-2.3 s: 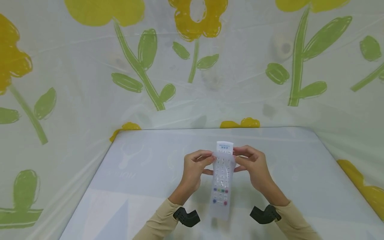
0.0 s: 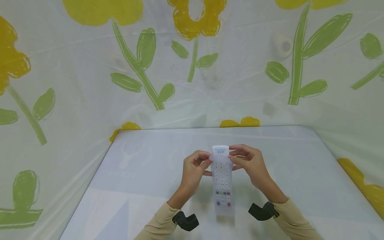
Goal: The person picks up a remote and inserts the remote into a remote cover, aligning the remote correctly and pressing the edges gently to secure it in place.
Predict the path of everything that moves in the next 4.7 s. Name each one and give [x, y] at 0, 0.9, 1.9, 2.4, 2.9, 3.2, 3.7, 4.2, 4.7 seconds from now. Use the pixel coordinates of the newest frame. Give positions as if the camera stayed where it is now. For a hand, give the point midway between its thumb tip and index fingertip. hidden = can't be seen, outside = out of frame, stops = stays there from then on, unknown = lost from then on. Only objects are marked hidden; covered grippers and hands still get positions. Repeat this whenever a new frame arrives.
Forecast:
white remote control: [222, 177] [222, 177] [221, 176] [221, 173] [220, 172] [220, 172] [222, 170] [219, 168] [221, 170]
translucent remote cover: [223, 186] [223, 185] [221, 183] [222, 180] [219, 178] [220, 177] [222, 175] [219, 174] [222, 177]
left hand: [212, 159] [213, 155] [210, 154] [215, 155] [220, 157] [220, 157] [216, 153] [212, 151] [208, 152]
right hand: [229, 152] [231, 160] [229, 155] [230, 153] [227, 152] stops

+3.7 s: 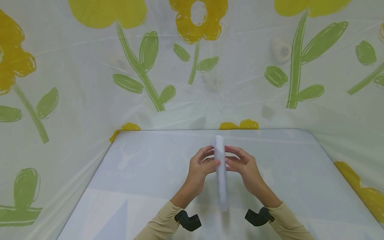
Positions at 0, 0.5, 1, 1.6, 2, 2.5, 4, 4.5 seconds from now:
white remote control: [221, 171] [219, 168] [221, 170] [223, 176] [224, 179] [220, 176] [226, 183] [223, 186]
translucent remote cover: [222, 176] [219, 174] [222, 177] [224, 183] [224, 185] [221, 183] [226, 189] [223, 191]
left hand: [216, 154] [213, 152] [209, 152] [214, 161] [214, 161] [215, 153] [217, 164] [216, 165]

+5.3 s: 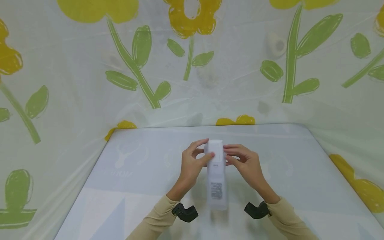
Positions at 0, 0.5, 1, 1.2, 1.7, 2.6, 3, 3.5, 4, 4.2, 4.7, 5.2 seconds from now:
white remote control: [216, 173] [216, 171] [215, 173] [221, 173] [220, 174] [218, 167] [218, 166] [223, 166] [220, 168] [220, 169] [219, 171] [216, 175]
translucent remote cover: [216, 177] [215, 176] [215, 177] [221, 176] [220, 176] [218, 170] [218, 169] [223, 169] [220, 170] [220, 171] [219, 173] [216, 177]
left hand: [211, 147] [215, 146] [214, 148] [213, 148] [210, 152] [215, 141] [215, 140] [215, 141] [215, 145] [215, 145] [212, 148] [213, 147]
right hand: [224, 155] [227, 155] [223, 151] [225, 148] [224, 148] [224, 143] [228, 147] [229, 145] [228, 145] [226, 146] [224, 148] [224, 152]

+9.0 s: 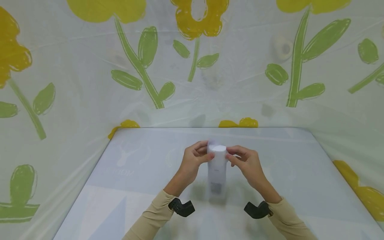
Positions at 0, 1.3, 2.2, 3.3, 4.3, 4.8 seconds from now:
white remote control: [217, 172] [221, 178] [223, 168] [221, 165] [222, 160] [218, 171]
translucent remote cover: [217, 172] [221, 176] [223, 167] [221, 163] [222, 160] [218, 171]
left hand: [213, 149] [215, 156] [219, 191] [215, 189] [208, 175] [207, 166]
right hand: [225, 154] [225, 158] [231, 150] [231, 147] [226, 157] [221, 171]

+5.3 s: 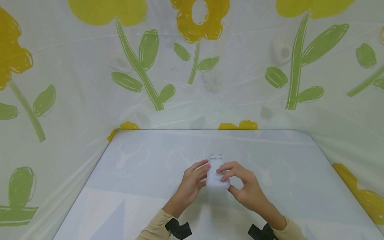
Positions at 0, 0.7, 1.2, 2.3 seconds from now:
white remote control: [218, 173] [222, 173] [220, 165] [218, 169]
left hand: [208, 164] [212, 163] [212, 155] [211, 162]
right hand: [223, 184] [227, 165] [225, 158] [221, 164]

